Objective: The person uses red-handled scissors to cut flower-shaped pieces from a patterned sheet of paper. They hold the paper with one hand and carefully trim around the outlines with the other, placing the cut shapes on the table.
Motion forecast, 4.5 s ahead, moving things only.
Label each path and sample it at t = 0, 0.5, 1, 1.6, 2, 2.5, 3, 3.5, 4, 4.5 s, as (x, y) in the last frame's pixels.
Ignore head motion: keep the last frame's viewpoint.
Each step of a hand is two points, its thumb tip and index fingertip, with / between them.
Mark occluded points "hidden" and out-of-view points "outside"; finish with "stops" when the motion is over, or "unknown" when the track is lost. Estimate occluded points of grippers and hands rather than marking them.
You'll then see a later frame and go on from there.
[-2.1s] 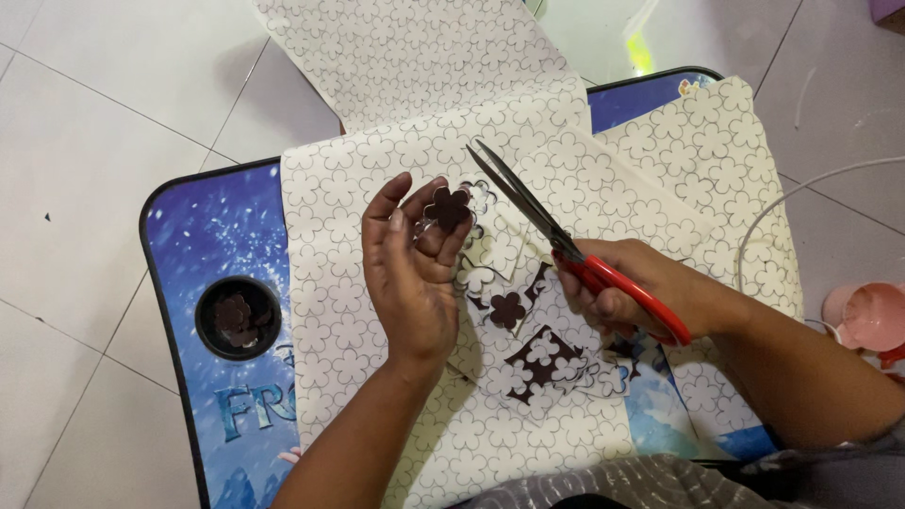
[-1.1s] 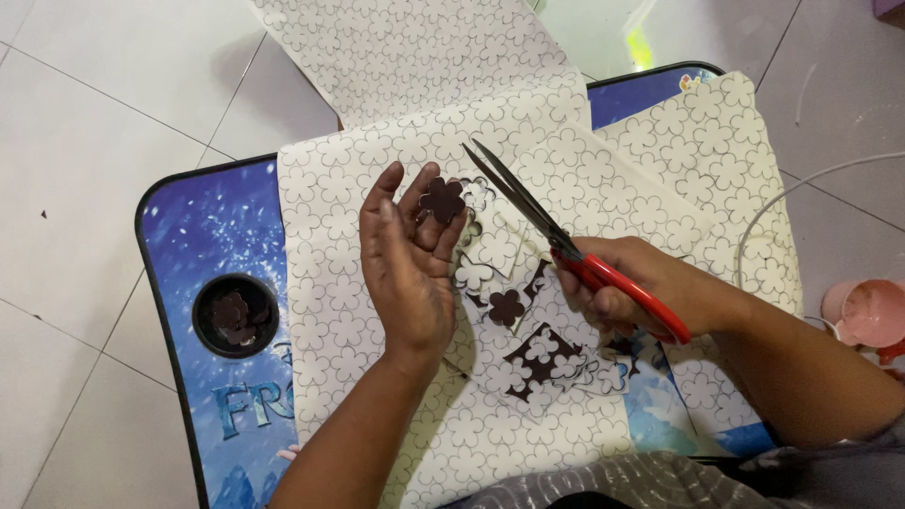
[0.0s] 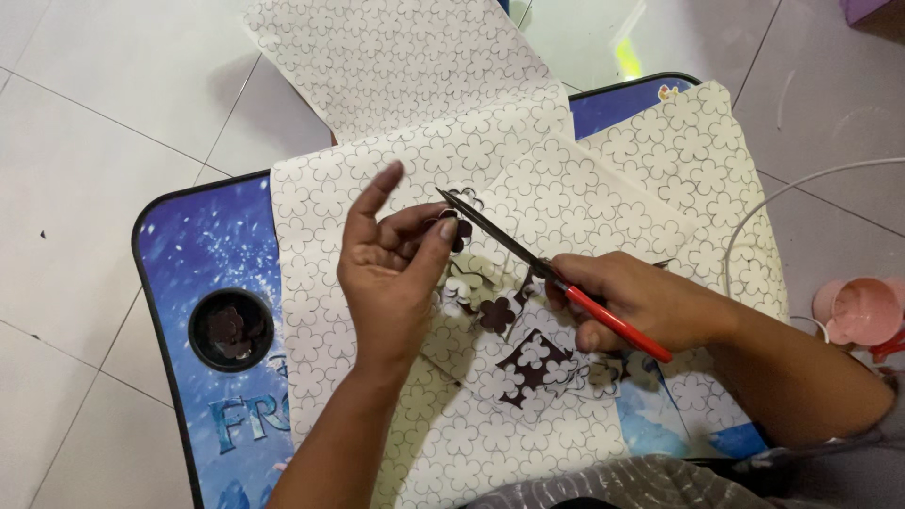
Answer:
red-handled scissors: (554, 279) (558, 285) (556, 286) (559, 283) (564, 240) (558, 214) (580, 294) (576, 284) (566, 300) (576, 310)
brown and white flower cutout: (455, 230) (469, 258) (459, 261) (456, 255) (428, 207) (477, 180) (485, 193) (459, 287) (442, 289) (454, 302)
left hand: (448, 228)/(401, 173) (470, 256)/(414, 163) (459, 265)/(416, 168) (456, 256)/(417, 169) (418, 205)/(390, 147) (464, 180)/(450, 147) (478, 208)/(459, 156) (455, 300)/(429, 261) (404, 313)/(408, 276) (442, 310)/(422, 279)
right hand: (586, 343)/(569, 316) (579, 358)/(583, 312) (581, 364)/(580, 311) (562, 330)/(582, 312) (587, 272)/(580, 286) (563, 237)/(562, 265) (592, 302)/(575, 341) (592, 288)/(574, 345) (576, 317)/(562, 357) (580, 325)/(575, 361)

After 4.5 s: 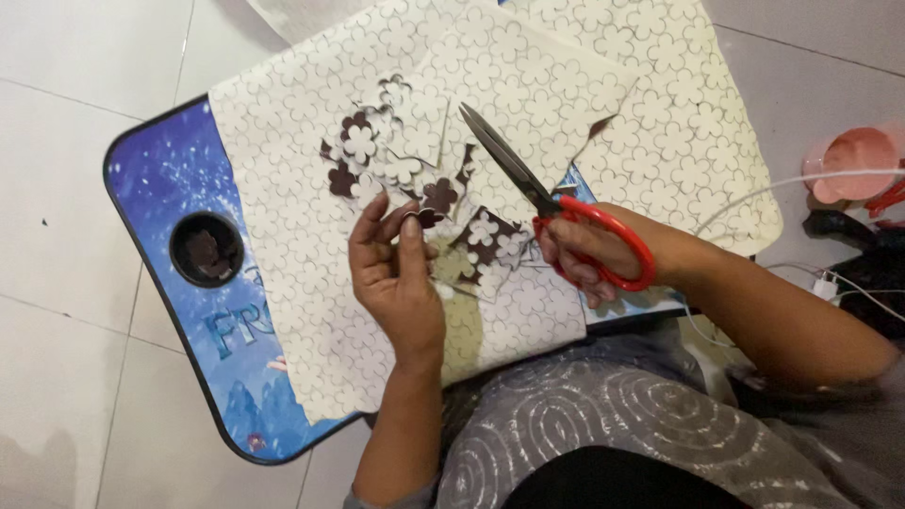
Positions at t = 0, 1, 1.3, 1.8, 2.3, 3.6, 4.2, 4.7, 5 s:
red-handled scissors: (549, 209) (532, 265) (537, 263) (551, 254) (554, 248) (555, 258) (543, 261) stops
brown and white flower cutout: (424, 218) (458, 230) (462, 227) (465, 220) (453, 219) (443, 218) (422, 235) stops
left hand: (412, 226)/(390, 200) (466, 243)/(417, 191) (467, 239)/(424, 192) (390, 236)/(425, 191) (437, 233)/(421, 192) (449, 226)/(409, 194) (437, 239)/(394, 204) (429, 242)/(386, 206) (430, 240)/(384, 206)
right hand: (552, 222)/(554, 261) (547, 330)/(523, 288) (554, 320)/(533, 291) (565, 296)/(544, 290) (572, 290)/(546, 287) (543, 338)/(559, 262) (530, 317)/(582, 270) (534, 310)/(585, 260) (537, 305)/(592, 261)

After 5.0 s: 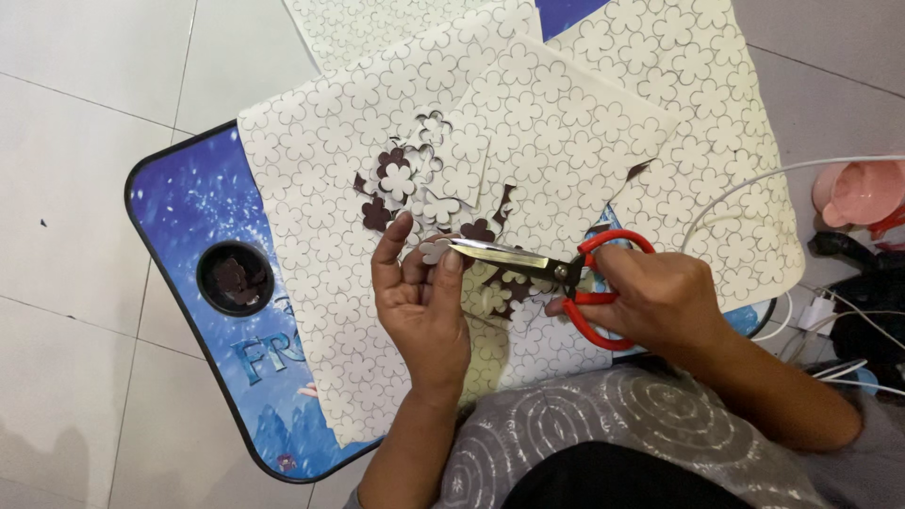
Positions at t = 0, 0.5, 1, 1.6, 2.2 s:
red-handled scissors: (564, 273) (577, 265) (573, 272) (550, 274) (545, 277)
brown and white flower cutout: (440, 252) (439, 250) (444, 248) (465, 258) (461, 263)
left hand: (453, 257)/(406, 219) (450, 258)/(405, 217) (457, 256)/(413, 217) (475, 269)/(437, 226) (473, 272)/(434, 229)
right hand: (553, 319)/(610, 278) (577, 315)/(627, 267) (564, 338)/(598, 271) (541, 337)/(581, 270) (535, 343)/(576, 277)

